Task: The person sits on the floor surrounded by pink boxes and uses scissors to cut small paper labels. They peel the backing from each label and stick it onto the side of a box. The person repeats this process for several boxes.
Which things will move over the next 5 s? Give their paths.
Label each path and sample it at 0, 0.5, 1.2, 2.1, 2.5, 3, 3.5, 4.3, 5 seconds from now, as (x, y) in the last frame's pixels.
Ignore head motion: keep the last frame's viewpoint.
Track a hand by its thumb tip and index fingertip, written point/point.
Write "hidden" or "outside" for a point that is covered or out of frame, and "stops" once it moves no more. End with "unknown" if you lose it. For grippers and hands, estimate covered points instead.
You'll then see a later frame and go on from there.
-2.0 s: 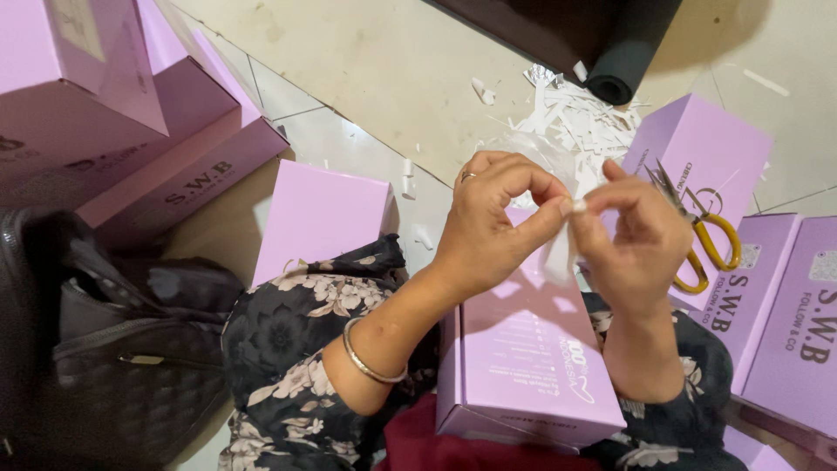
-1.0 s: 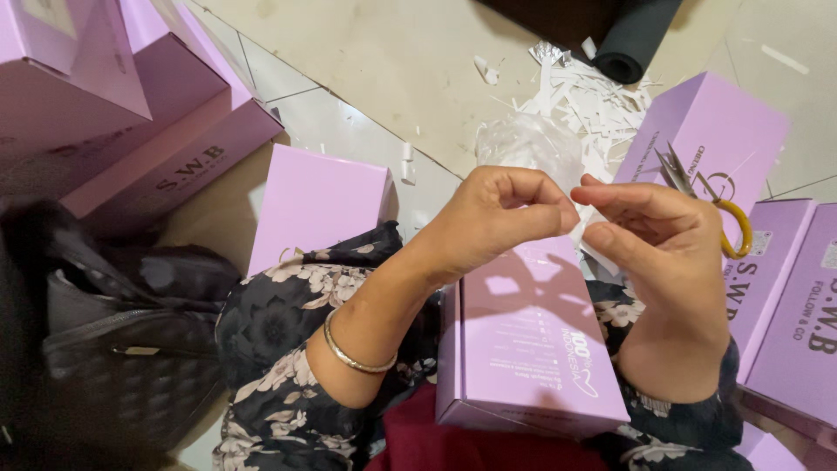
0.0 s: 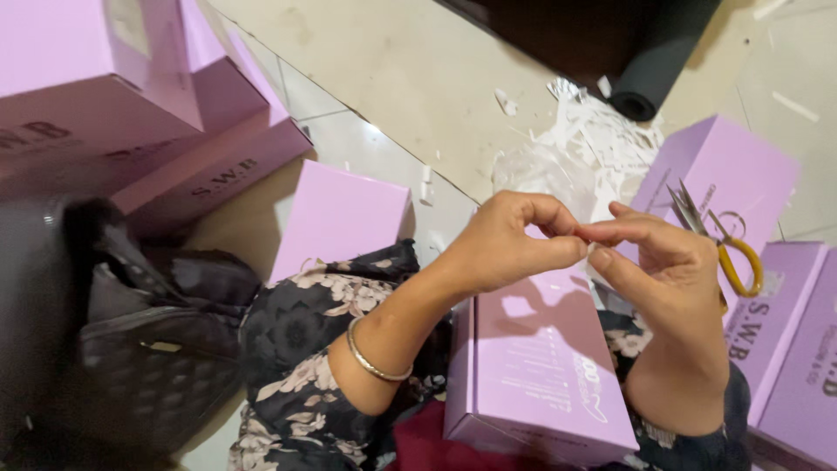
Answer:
small white printed label: (594, 250) (592, 246) (588, 248) (582, 239) (583, 249) (593, 258) (595, 231) (591, 183) (582, 174)
left hand: (578, 247)/(576, 247) (580, 246)/(581, 246) (575, 243)/(577, 245) (568, 235)/(563, 245) (572, 242)/(576, 244) (582, 247)/(579, 254) (582, 229)/(586, 233) (597, 228)/(587, 218) (593, 231)/(591, 224)
right hand: (595, 258)/(593, 230) (593, 257)/(593, 230) (593, 251)/(590, 226) (591, 232)/(585, 217) (595, 248)/(594, 229) (598, 254)/(600, 232) (602, 232)/(616, 225) (593, 238)/(604, 236) (598, 242)/(604, 246)

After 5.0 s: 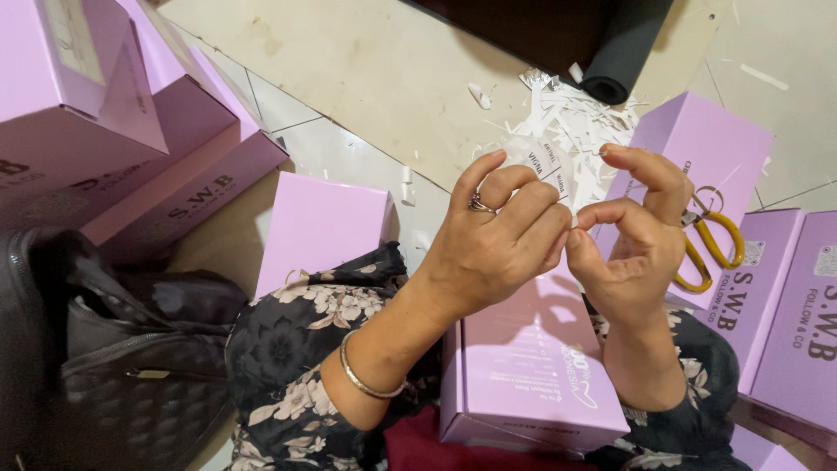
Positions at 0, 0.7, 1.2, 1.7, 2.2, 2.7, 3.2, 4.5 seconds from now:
small white printed label: (545, 165) (565, 199) (574, 215) (552, 167) (525, 161) stops
left hand: (560, 222)/(557, 215) (564, 229)/(558, 222) (570, 229)/(563, 216) (514, 178)/(510, 176) (480, 172)/(479, 169) stops
right hand: (570, 232)/(575, 236) (576, 231)/(580, 236) (581, 225)/(581, 226) (812, 188)/outside outside (784, 207)/(804, 194) (713, 175)/(751, 187) (788, 177)/(773, 190)

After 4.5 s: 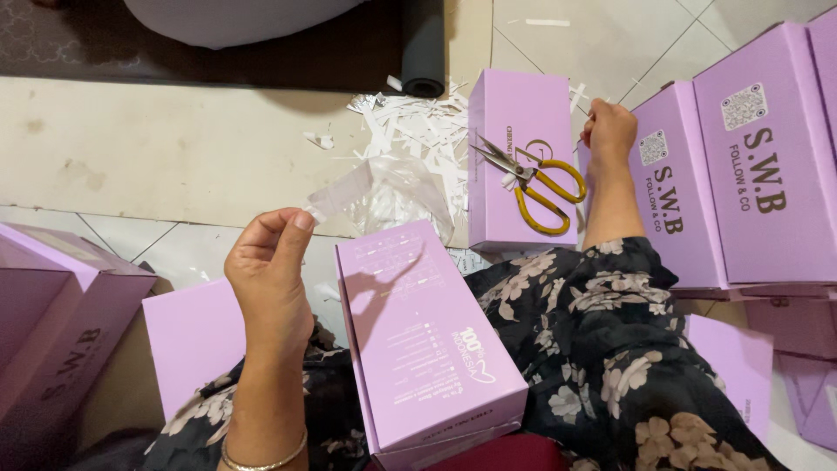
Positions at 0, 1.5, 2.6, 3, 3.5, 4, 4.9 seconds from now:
small white printed label: (340, 192) (341, 169) (408, 236) (409, 244) (402, 244) (349, 190) (366, 183)
left hand: (305, 216)/(304, 215) (317, 188)/(323, 185) (389, 238)/(391, 242) (392, 246)/(394, 251) (393, 247)/(390, 252) (384, 233)/(370, 235) (388, 232)/(377, 232)
right hand: (594, 96)/(591, 111) (478, 116)/(490, 137) (412, 231)/(415, 233) (413, 240)/(419, 240) (409, 240)/(408, 225) (397, 235)/(402, 221) (409, 230)/(414, 224)

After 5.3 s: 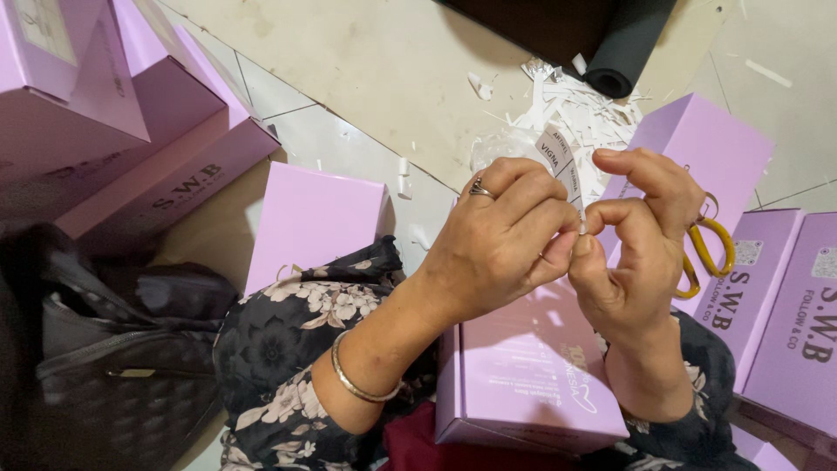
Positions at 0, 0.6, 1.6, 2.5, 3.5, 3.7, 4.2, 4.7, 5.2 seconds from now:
small white printed label: (561, 167) (562, 183) (561, 169) (556, 173) (567, 179) (569, 180) (562, 177) (573, 196) (580, 204)
right hand: (579, 233)/(585, 233) (580, 229)/(579, 230) (580, 232)/(592, 230) (581, 231)/(594, 233) (582, 238)/(594, 233) (579, 240)/(593, 238) (579, 241)/(587, 237) (586, 238)/(585, 235) (596, 237)/(597, 239)

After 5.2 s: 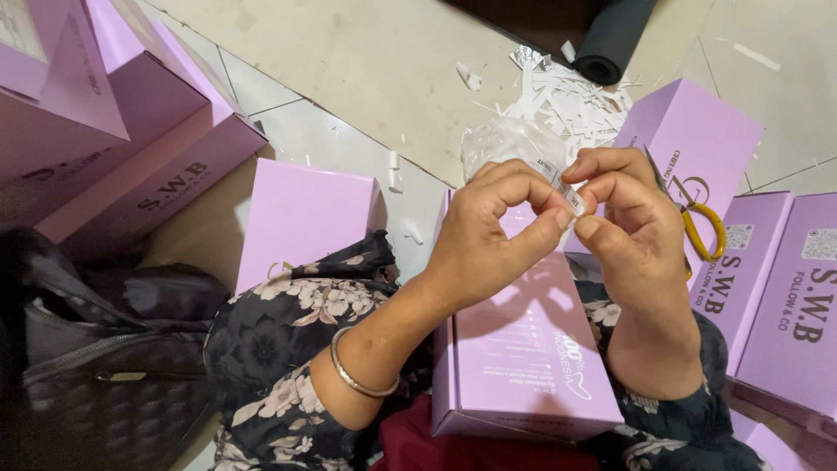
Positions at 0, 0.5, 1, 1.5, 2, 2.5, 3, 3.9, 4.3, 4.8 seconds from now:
small white printed label: (564, 191) (566, 169) (562, 193) (570, 180) (551, 140) (546, 131) (594, 114) (576, 146) (531, 118) (526, 84)
left hand: (562, 217)/(554, 217) (557, 219)/(555, 212) (556, 229)/(550, 218) (556, 205)/(548, 199) (551, 197)/(545, 191) (556, 192)/(552, 176) (559, 190)/(553, 174) (517, 151)/(517, 146) (500, 136)/(499, 129) (527, 158)/(529, 141)
right hand: (581, 224)/(583, 226) (567, 224)/(576, 222) (572, 230)/(575, 226) (577, 217)/(579, 200) (571, 195)/(579, 188) (569, 188)/(577, 182) (564, 186)/(574, 187) (682, 140)/(676, 150) (719, 126)/(729, 126) (600, 174)/(615, 136)

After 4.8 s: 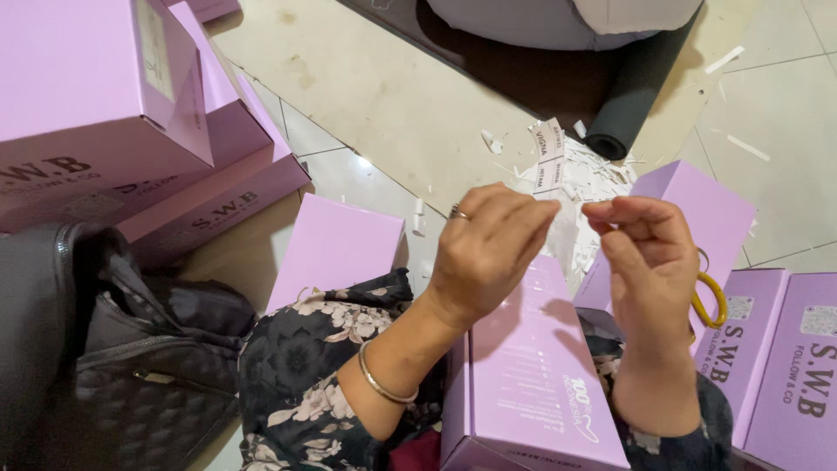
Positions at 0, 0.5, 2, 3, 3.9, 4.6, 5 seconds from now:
small white printed label: (549, 157) (545, 202) (566, 225) outside outside outside outside
pink shoe box: (530, 374) (530, 374) (530, 374) (523, 421) (550, 379) (589, 304) (553, 300)
left hand: (546, 214)/(550, 200) (568, 238)/(589, 211) (531, 210)/(527, 202) outside/(497, 444) (529, 448)/(486, 381) (408, 293)/(443, 280) (416, 343)/(439, 303)
right hand: (607, 234)/(620, 204) (580, 245)/(603, 210) (605, 241)/(650, 202) outside outside outside outside

